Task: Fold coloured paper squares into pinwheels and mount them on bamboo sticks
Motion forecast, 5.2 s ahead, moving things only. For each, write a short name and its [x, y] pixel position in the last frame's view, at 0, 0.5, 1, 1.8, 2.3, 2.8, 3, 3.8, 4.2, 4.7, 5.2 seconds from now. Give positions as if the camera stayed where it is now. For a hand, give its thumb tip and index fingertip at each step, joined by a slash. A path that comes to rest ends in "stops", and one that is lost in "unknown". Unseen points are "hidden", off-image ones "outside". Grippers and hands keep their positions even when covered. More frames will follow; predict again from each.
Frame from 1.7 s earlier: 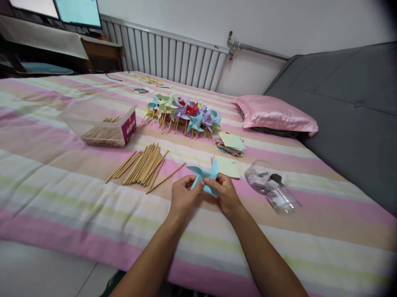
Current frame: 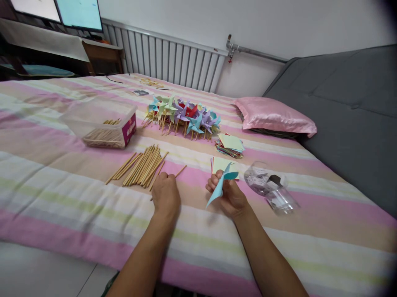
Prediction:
light blue paper pinwheel: [221, 182] [222, 180] [226, 178] [228, 181] [228, 182] [229, 183] [229, 182] [230, 181] [234, 177] [235, 176] [231, 170]
bamboo stick: [173, 177] [200, 172] [209, 176] [213, 179] [213, 180] [213, 181] [214, 181] [215, 181] [216, 181] [218, 185] [213, 182]
left hand: [172, 179]/[175, 182] [194, 177]/[200, 176] [203, 182]/[209, 179] [206, 184]/[211, 179] [207, 185]/[213, 180] [208, 186]/[214, 182] [208, 187]/[215, 183] [209, 187]/[216, 184] [212, 187]/[217, 183] [215, 190]/[221, 188] [212, 187]/[217, 189]
right hand: [224, 180]/[218, 180] [222, 178]/[219, 178] [229, 174]/[228, 176] [231, 178]/[231, 179] [233, 177]/[233, 177] [234, 177]/[233, 176] [234, 177]/[233, 176] [234, 178]/[234, 177] [236, 177]/[232, 170] [235, 176]/[231, 167] [237, 172]/[230, 164]

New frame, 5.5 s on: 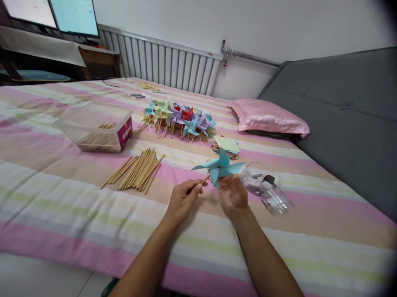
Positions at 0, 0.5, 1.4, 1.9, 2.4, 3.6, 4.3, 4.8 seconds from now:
light blue paper pinwheel: [219, 167] [207, 157] [223, 152] [220, 152] [218, 150] [220, 152] [218, 150] [217, 150]
bamboo stick: [204, 181] [197, 175] [209, 171] stops
left hand: [204, 185]/[207, 187] [198, 180]/[201, 181] [202, 188]/[204, 184] stops
right hand: [235, 174]/[225, 176] [197, 181]/[195, 176] [206, 174]/[206, 173] [203, 176]/[204, 174] [215, 171]/[210, 172] [240, 165]/[233, 171] [205, 175]/[202, 177] [202, 177]/[201, 179]

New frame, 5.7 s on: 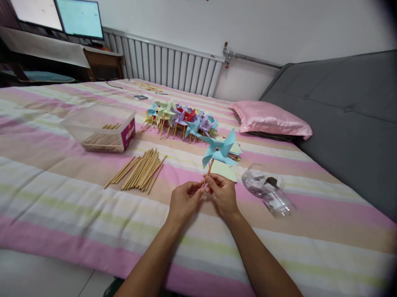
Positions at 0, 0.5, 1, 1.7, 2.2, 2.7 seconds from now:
light blue paper pinwheel: [218, 149] [195, 158] [195, 158] [191, 163] stops
bamboo stick: [208, 172] [195, 185] [195, 186] [192, 187] [194, 193] [194, 195]
left hand: [205, 188]/[204, 186] [190, 175]/[189, 180] [195, 178]/[193, 186] [188, 174]/[187, 178] [194, 177]/[191, 184] [201, 182]/[196, 192]
right hand: [206, 177]/[202, 177] [194, 189]/[193, 194] [193, 189]/[191, 192] [191, 193]/[191, 196] [191, 192]/[191, 196] [192, 192]/[193, 199]

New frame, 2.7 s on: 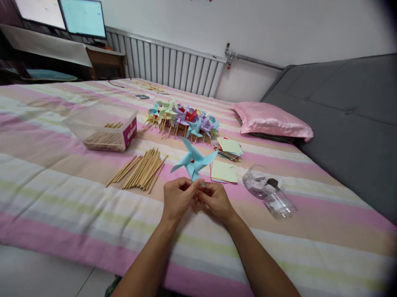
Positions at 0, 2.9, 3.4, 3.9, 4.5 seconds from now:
light blue paper pinwheel: [193, 161] [233, 164] [233, 163] [236, 135] [175, 116]
bamboo stick: [195, 195] [224, 184] [224, 183] [214, 166] [170, 145]
right hand: [194, 192]/[195, 199] [222, 188]/[218, 186] [221, 188]/[217, 185] [213, 171]/[208, 171] [167, 149]/[165, 153]

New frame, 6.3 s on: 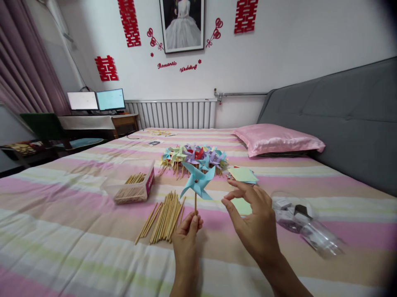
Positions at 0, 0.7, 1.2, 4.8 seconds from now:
right hand: [229, 198]/[229, 184] [229, 202]/[229, 187] [243, 205]/[264, 179] unknown

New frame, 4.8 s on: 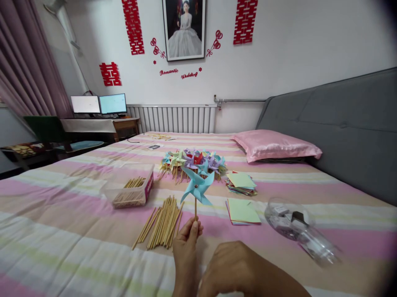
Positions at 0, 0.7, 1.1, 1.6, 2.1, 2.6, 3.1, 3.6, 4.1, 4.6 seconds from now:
light blue paper pinwheel: [197, 186] [198, 187] [201, 187] [204, 187] [208, 187] [217, 190] [204, 187] stops
bamboo stick: [195, 209] [196, 209] [199, 210] [202, 210] [206, 210] [213, 213] [203, 212] stops
left hand: [200, 222]/[196, 217] [199, 222]/[197, 217] [202, 222]/[199, 218] [205, 224]/[202, 219] [208, 224]/[206, 219] [215, 226]/[212, 222] [207, 224]/[204, 219] [209, 228]/[206, 221] [206, 224]/[203, 219] [205, 224]/[203, 219]

